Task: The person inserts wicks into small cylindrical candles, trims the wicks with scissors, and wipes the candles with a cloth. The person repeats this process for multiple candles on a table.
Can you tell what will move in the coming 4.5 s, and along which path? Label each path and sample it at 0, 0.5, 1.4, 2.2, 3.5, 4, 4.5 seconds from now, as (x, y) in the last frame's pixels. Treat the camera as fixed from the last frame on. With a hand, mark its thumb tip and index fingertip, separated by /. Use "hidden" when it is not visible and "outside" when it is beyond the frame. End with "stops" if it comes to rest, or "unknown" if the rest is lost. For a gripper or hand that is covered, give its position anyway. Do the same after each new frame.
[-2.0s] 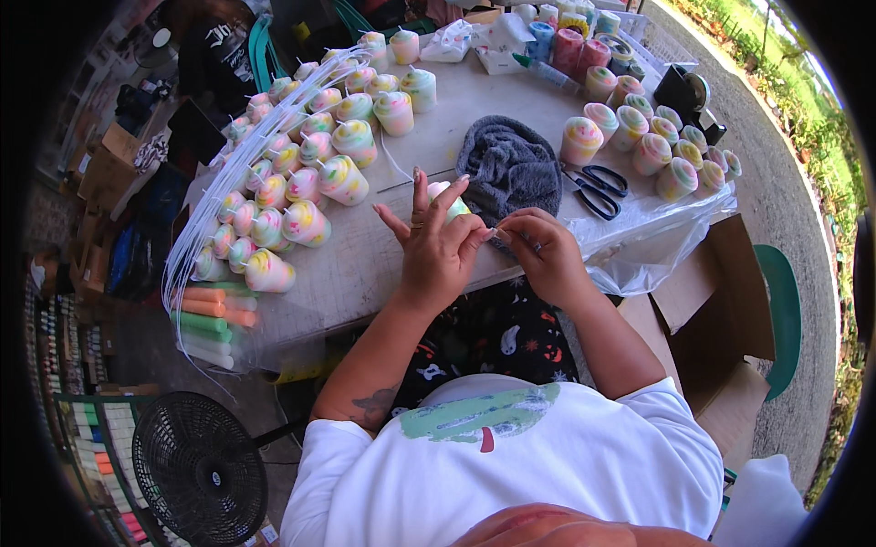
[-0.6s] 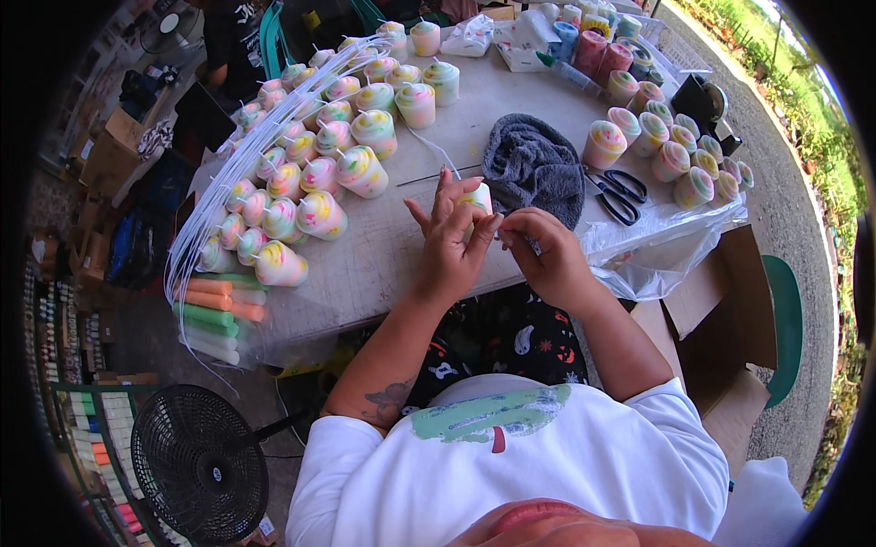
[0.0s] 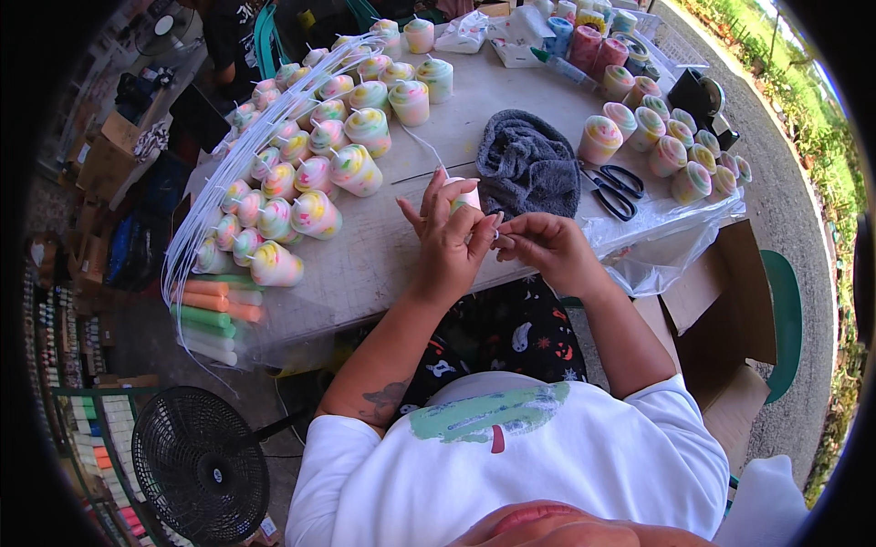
pastel swirl candle: (463, 196) (463, 195) (460, 192) (475, 190) (536, 281) (487, 271) (484, 251)
long white wick: (430, 149) (429, 151) (430, 148) hidden (525, 373) hidden hidden
left hand: (494, 223)/(481, 221) (493, 220)/(482, 224) (496, 222)/(483, 223) (443, 187)/(463, 154) (504, 362)/(504, 284) (504, 312)/(483, 240) (507, 282)/(470, 239)
right hand: (504, 239)/(495, 236) (504, 236)/(504, 232) (513, 248)/(514, 240) (467, 222)/(496, 168) (529, 329)/(532, 224) (494, 313)/(491, 229) (608, 187)/(614, 166)

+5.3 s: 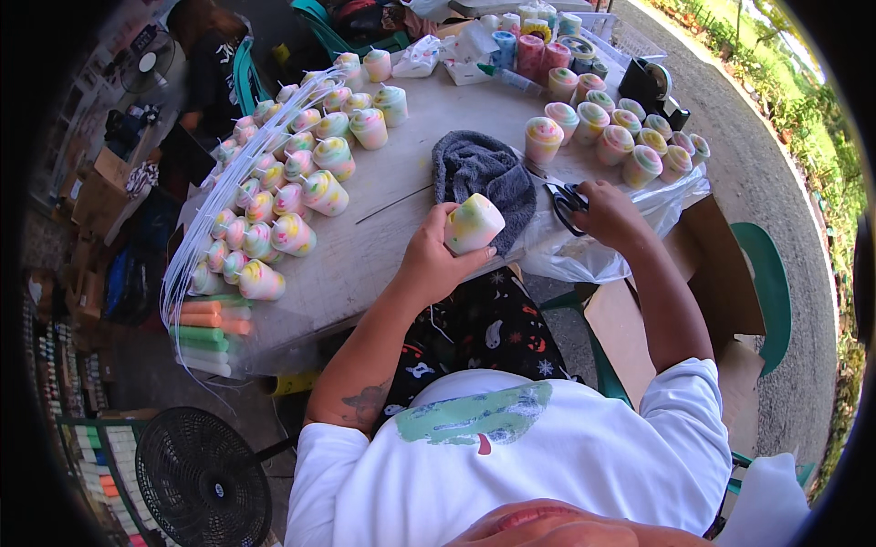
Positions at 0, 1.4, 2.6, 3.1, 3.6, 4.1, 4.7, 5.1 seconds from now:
pastel swirl candle: (472, 224) (446, 263) (436, 258) (434, 249) (435, 251) (436, 254) (440, 255) (429, 251)
dark-handled scissors: (561, 200) (523, 241) (520, 273) (513, 268) (511, 268) (513, 278) (515, 275) (497, 289)
left hand: (489, 251)/(464, 212) (471, 289)/(447, 244) (445, 289)/(424, 254) (443, 274)/(419, 241) (444, 277)/(421, 242) (446, 276)/(419, 236) (445, 274)/(419, 235) (439, 272)/(418, 242)
right hand: (581, 217)/(581, 198) (499, 287)/(498, 252) (526, 280)/(522, 305) (520, 276)/(516, 303) (512, 281)/(511, 307) (514, 284)/(517, 315) (514, 286)/(520, 316) (504, 305)/(507, 325)

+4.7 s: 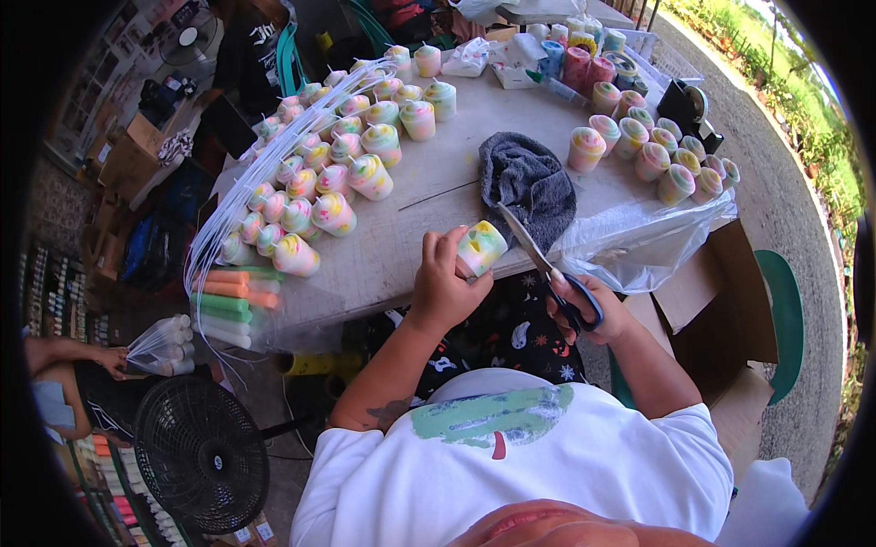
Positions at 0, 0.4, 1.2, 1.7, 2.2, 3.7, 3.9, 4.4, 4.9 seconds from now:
pastel swirl candle: (479, 249) (468, 244) (417, 207) (379, 224) (374, 135) (356, 229) stops
dark-handled scissors: (553, 275) (534, 286) (546, 295) (489, 314) (473, 194) (560, 171) (567, 176) stops
long white wick: hidden hidden (470, 271) (469, 255) (505, 140) (503, 202) (501, 201) (456, 232) (457, 232)
left hand: (483, 268)/(463, 227) (478, 265)/(459, 234) (409, 217)/(435, 193) (378, 226)/(397, 187) (372, 128)/(403, 106) (490, 162)/(474, 168) (486, 160)/(480, 167) (453, 212)/(444, 202) (455, 223)/(453, 207)
right hand: (551, 285)/(553, 315) (539, 303)/(538, 323) (548, 326)/(539, 314) (502, 321)/(482, 341) (467, 202)/(463, 229) (574, 185)/(583, 171) (536, 231)/(542, 222) (586, 164)/(607, 142) (565, 169)/(594, 131)

